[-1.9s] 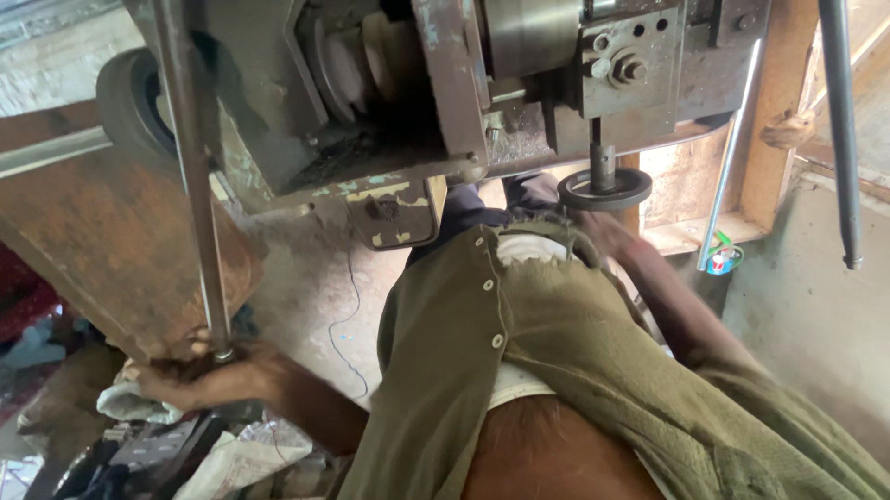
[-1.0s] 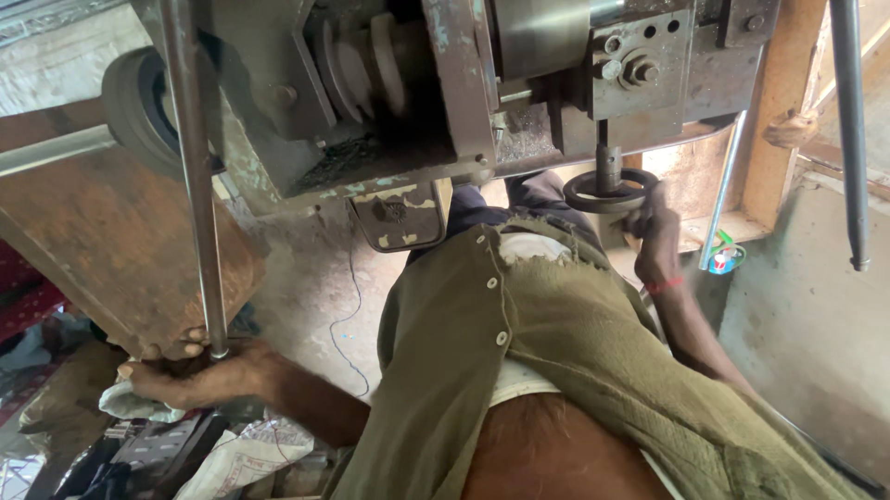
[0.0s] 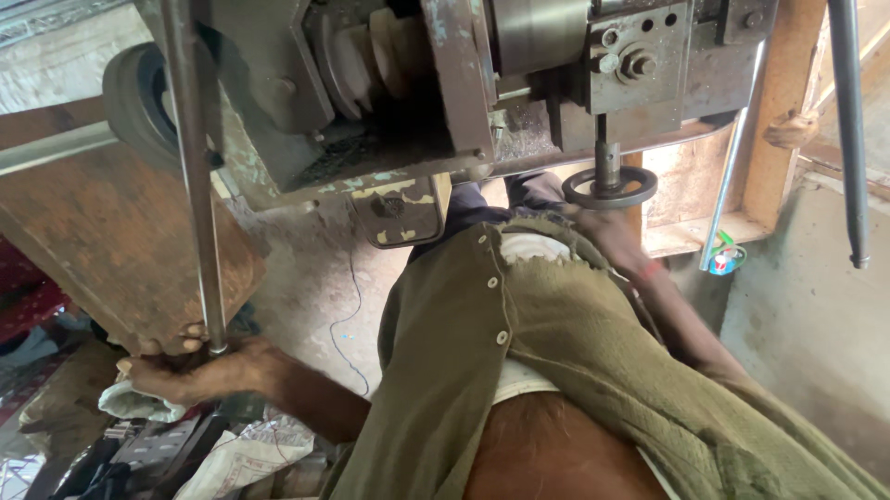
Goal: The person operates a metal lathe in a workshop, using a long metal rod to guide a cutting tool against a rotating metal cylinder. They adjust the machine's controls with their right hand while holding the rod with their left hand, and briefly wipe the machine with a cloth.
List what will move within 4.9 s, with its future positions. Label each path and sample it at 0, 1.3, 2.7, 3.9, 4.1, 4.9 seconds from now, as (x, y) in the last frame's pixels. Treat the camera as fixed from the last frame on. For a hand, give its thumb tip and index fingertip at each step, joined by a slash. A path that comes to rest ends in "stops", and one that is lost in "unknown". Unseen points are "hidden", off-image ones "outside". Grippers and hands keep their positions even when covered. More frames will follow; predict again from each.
right hand: (592, 207)/(578, 200) (608, 203)/(599, 203) (565, 207)/(564, 194) (593, 212)/(585, 214) (677, 174)/(625, 180) (643, 190)/(614, 193)

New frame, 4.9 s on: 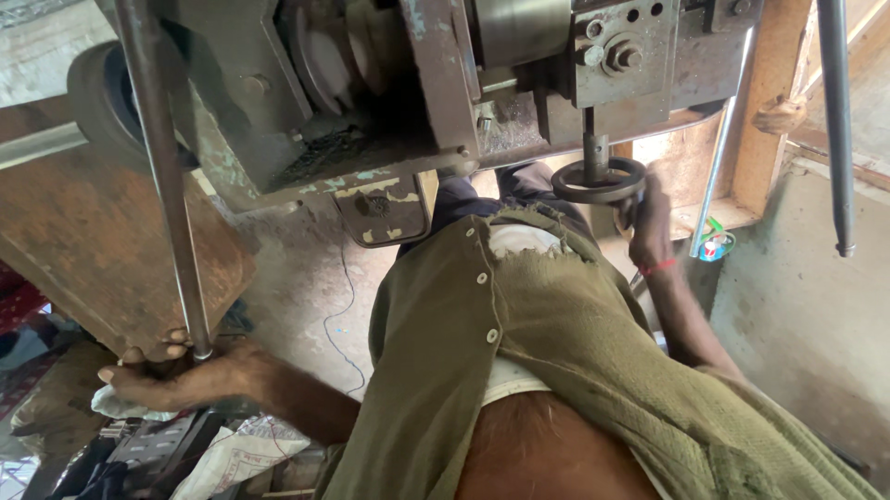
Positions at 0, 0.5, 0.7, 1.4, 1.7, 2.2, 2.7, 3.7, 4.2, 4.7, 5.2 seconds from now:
left hand: (111, 379)/(129, 357) (98, 376)/(132, 349) (116, 383)/(147, 352) (99, 376)/(133, 360) (109, 376)/(127, 359) (110, 374)/(129, 354) (99, 372)/(128, 350) (102, 375)/(122, 351) (108, 376)/(114, 350) (107, 372)/(130, 352) (97, 374)/(123, 350)
right hand: (640, 181)/(610, 185) (599, 206)/(585, 207) (557, 189)/(559, 191) (568, 206)/(563, 200) (670, 159)/(617, 174) (677, 151)/(609, 167) (560, 192)/(556, 178) (596, 190)/(589, 182) (674, 158)/(614, 167) (668, 148)/(611, 164) (587, 178)/(582, 174)

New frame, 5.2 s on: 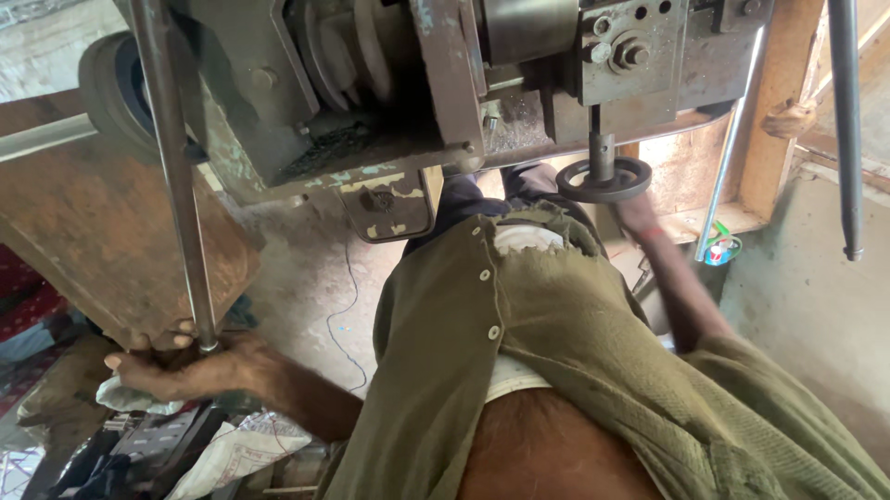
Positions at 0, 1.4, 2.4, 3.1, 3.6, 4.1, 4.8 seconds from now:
right hand: (597, 182)/(592, 177) (689, 156)/(625, 166) (624, 188)/(610, 186) (584, 215)/(575, 199) (665, 178)/(620, 180) (683, 157)/(622, 170) (623, 191)/(613, 190)

